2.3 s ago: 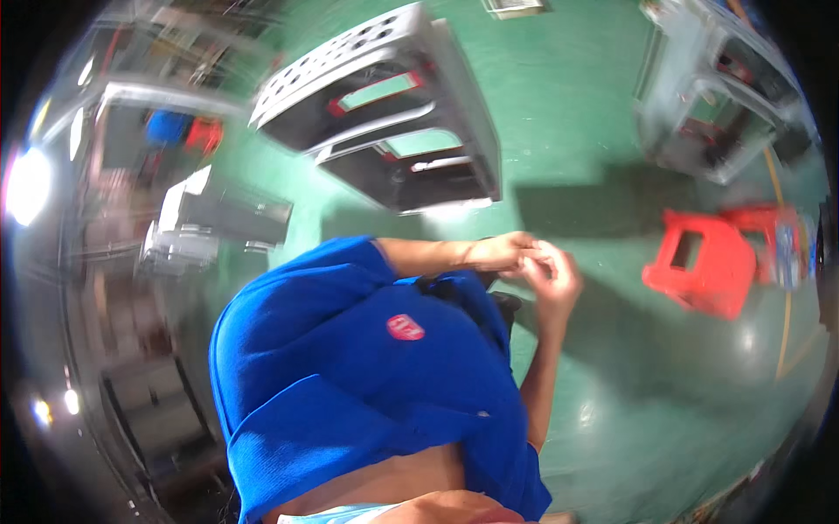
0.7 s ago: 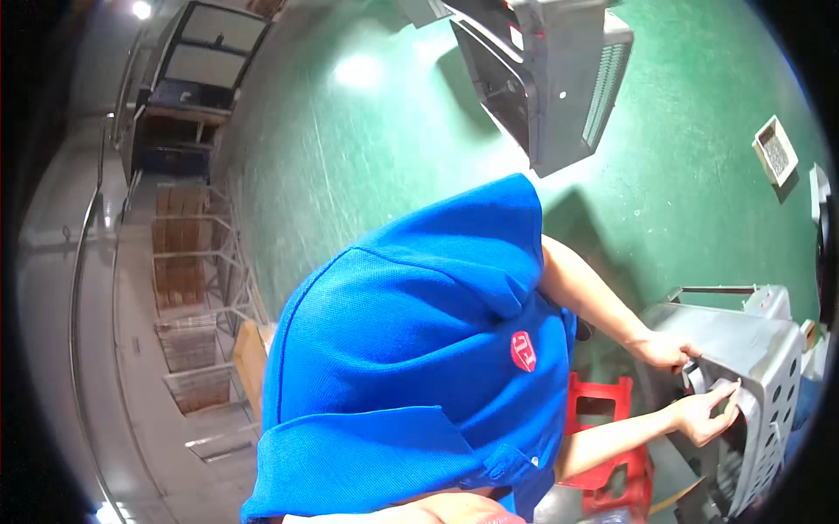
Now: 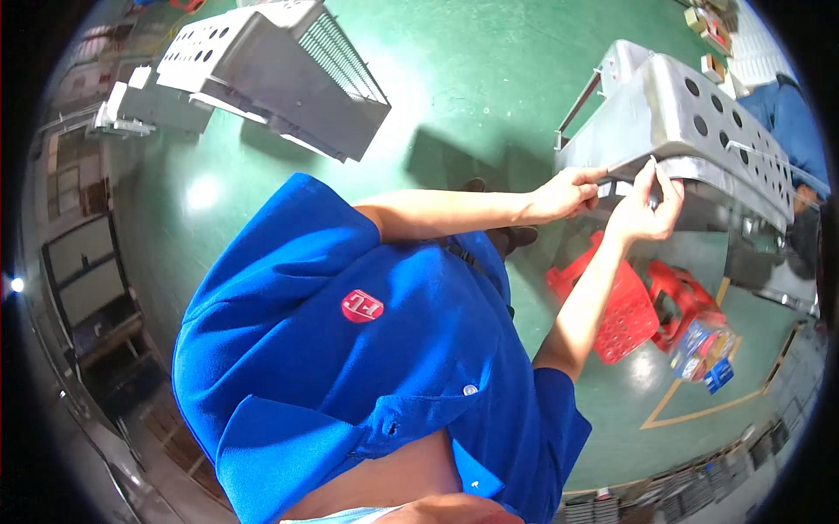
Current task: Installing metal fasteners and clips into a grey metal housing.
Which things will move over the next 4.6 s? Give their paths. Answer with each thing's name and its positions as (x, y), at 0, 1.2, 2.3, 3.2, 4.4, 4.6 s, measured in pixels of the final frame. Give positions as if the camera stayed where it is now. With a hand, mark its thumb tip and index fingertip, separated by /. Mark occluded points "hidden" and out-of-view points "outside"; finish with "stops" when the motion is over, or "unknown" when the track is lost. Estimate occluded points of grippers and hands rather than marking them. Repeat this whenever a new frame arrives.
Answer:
grey metal housing with red-edged windows: (282, 79) (282, 79) (282, 79) (282, 79) (282, 79) (594, 164)
grey metal housing with red-edged windows: (682, 151) (635, 189) (510, 360) (574, 255) hidden hidden
left hand: (596, 188)/(606, 171) (579, 227)/(571, 238) (544, 304)/(552, 306) (498, 210)/(512, 198) (605, 216)/(603, 230) (610, 221)/(607, 234)
right hand: (648, 160)/(657, 167) (573, 230)/(578, 228) (560, 329)/(563, 327) (524, 295)/(527, 291) (579, 331)/(578, 329) (575, 320)/(575, 318)

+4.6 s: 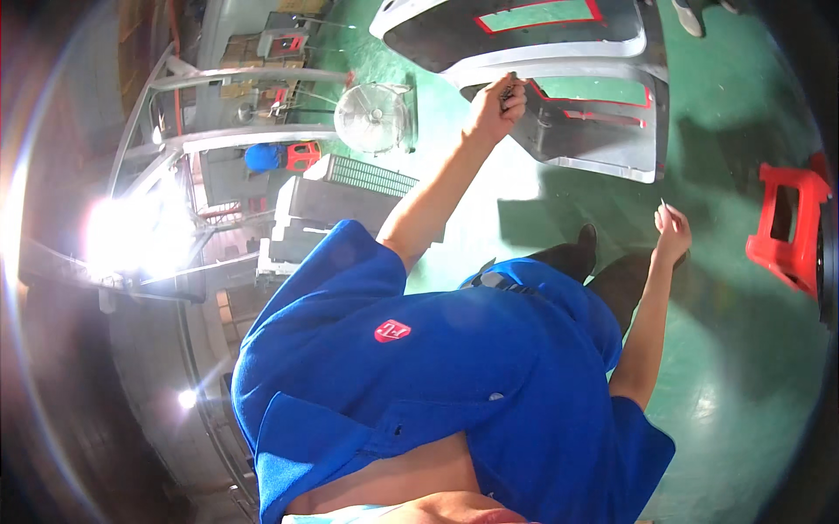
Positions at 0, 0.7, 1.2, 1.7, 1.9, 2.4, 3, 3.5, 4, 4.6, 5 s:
grey metal housing with red-edged windows: (544, 65) (519, 69) (518, 71) (529, 54) (525, 46) (525, 46) (525, 46) (522, 56) (522, 70) (512, 50) (504, 54)
handful of small metal fasteners: (506, 96) (507, 104) (512, 104) (553, 107) (585, 168) (630, 145) hidden hidden (459, 141) (480, 144) (492, 145)
left hand: (505, 74)/(520, 83) (504, 80)/(522, 85) (506, 84)/(523, 81) (552, 95)/(566, 93) (597, 144)/(611, 143) (626, 113)/(646, 128) (476, 150)/(486, 146) (449, 110)/(445, 95) (463, 121)/(461, 106) (478, 119)/(469, 105) (466, 116)/(485, 109)
right hand: (664, 208)/(665, 207) (673, 151)/(675, 154) (667, 119)/(670, 119) (676, 94)/(679, 96) (643, 125)/(641, 121) (644, 132)/(643, 122) (545, 104)/(551, 100) (500, 86)/(506, 80) (495, 86)/(501, 83) (489, 71)/(497, 66) (502, 101)/(505, 87)

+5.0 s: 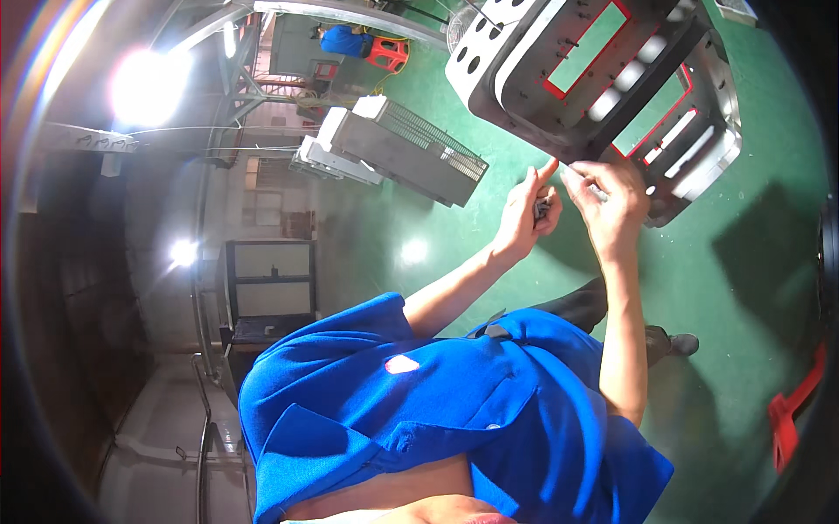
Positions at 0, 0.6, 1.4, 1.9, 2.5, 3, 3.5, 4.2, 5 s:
grey metal housing with red-edged windows: (610, 98) (597, 104) (615, 113) (591, 93) (553, 86) (553, 86) (573, 134) stops
left hand: (528, 167)/(555, 158) (519, 184)/(542, 168) (525, 198)/(541, 175) (514, 171)/(525, 149) (527, 196)/(541, 185) (554, 207)/(575, 211) (454, 220)/(461, 213) (473, 184)/(478, 197) (477, 206)/(474, 184)
right hand: (570, 183)/(582, 170) (543, 197)/(542, 187) (734, 108)/(744, 106) (694, 71)/(709, 63) (567, 166)/(574, 157) (559, 220)/(561, 213) (568, 176)/(568, 165) (519, 103)/(518, 99) (509, 100)/(508, 99)

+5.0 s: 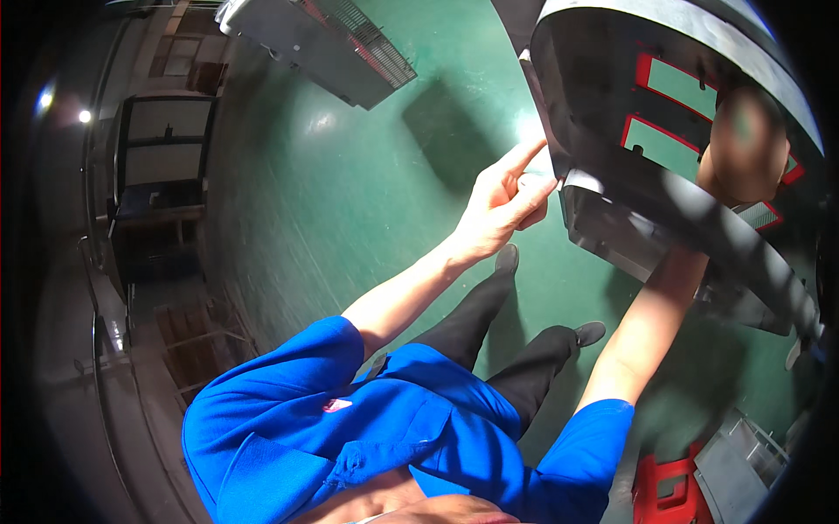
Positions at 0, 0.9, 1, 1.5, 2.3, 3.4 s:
grey metal housing with red-edged windows: (682, 164) (684, 118) (684, 127) (680, 162) (698, 151) (675, 186)
left hand: (550, 184)/(550, 135) (595, 263)/(540, 181) (594, 267)/(543, 187) (552, 263)/(504, 166) (617, 312)/(591, 233) (650, 316)/(635, 252)
right hand: (721, 94)/(728, 95) (618, 235)/(619, 230) (609, 269)/(609, 254) (576, 282)/(594, 272) (698, 80)/(712, 77) (671, 241)/(676, 237)

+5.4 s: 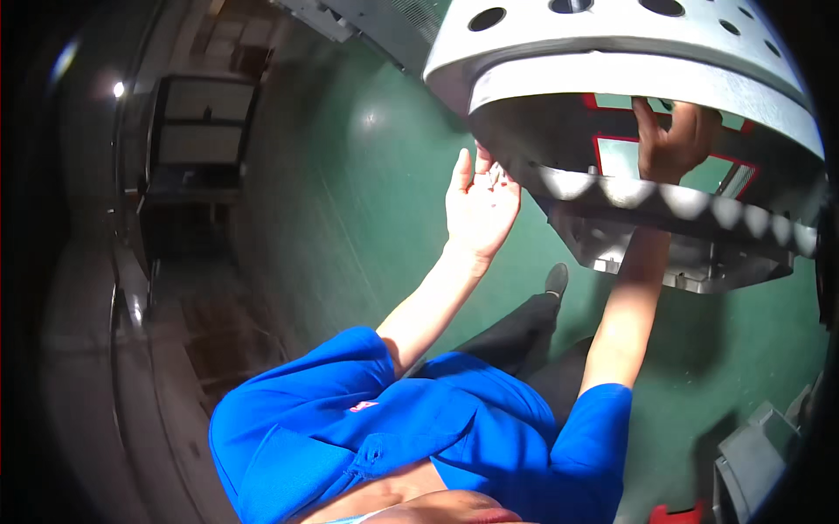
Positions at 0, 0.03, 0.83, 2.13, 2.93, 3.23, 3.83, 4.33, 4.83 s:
grey metal housing with red-edged windows: (642, 144) (636, 138) (600, 145) (630, 159) (679, 182) stops
grey metal housing with red-edged windows: (754, 465) (754, 465) (754, 465) (754, 465) (754, 465) (754, 465) (754, 465) (754, 465) (782, 438)
handful of small metal fasteners: (492, 178) (489, 183) (447, 235) (476, 211) (575, 338) (624, 372) (707, 433) (750, 468) hidden
left hand: (463, 153)/(480, 137) (456, 158)/(471, 142) (406, 214)/(422, 189) (443, 198)/(444, 177) (592, 335)/(603, 324) (673, 421)/(680, 409) (708, 471)/(709, 475) (759, 473)/(760, 472) unknown
right hand: (642, 88)/(668, 81) (636, 92)/(666, 83) (448, 275)/(449, 263) (628, 69)/(638, 68) (611, 355)/(627, 348) (654, 430)/(665, 428) (687, 501)/(695, 499) (735, 492)/(737, 490) (752, 471)/(752, 472)

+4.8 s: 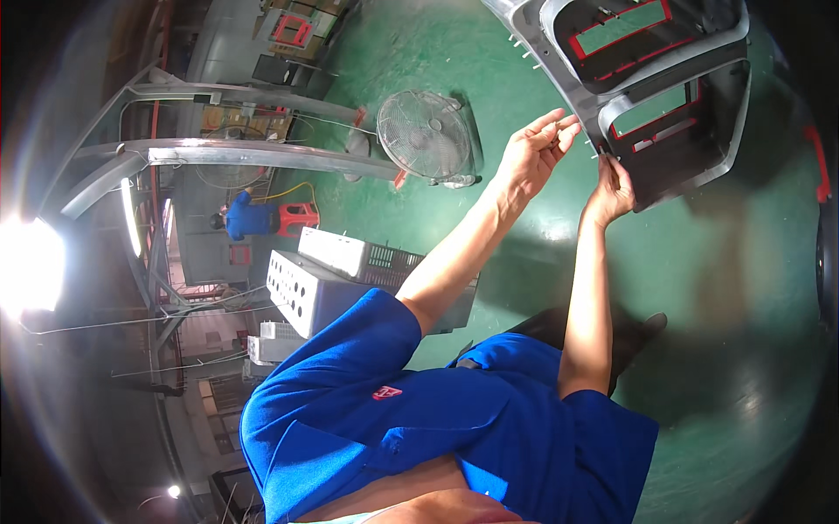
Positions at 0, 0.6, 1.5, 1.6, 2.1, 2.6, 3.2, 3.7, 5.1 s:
grey metal housing with red-edged windows: (642, 85) (639, 83) (602, 68) (594, 71) (580, 77) (572, 89) (580, 77) (586, 74) (550, 100)
handful of small metal fasteners: (551, 147) hidden hidden hidden hidden hidden hidden hidden (629, 97)
left hand: (554, 124)/(563, 112) (555, 145)/(573, 148) (549, 120)/(562, 142) (545, 130)/(557, 149) (535, 141)/(543, 158) (549, 181)/(541, 199) (620, 129)/(636, 147) (593, 60)/(604, 67) (608, 74)/(619, 78)
right hand: (605, 157)/(610, 154) (613, 167)/(615, 164) (563, 93)/(564, 78) (551, 102)/(550, 87) (533, 121)/(532, 103) (555, 163)/(559, 152) (673, 180)/(673, 180) (707, 124)/(707, 122) (672, 49)/(672, 50)

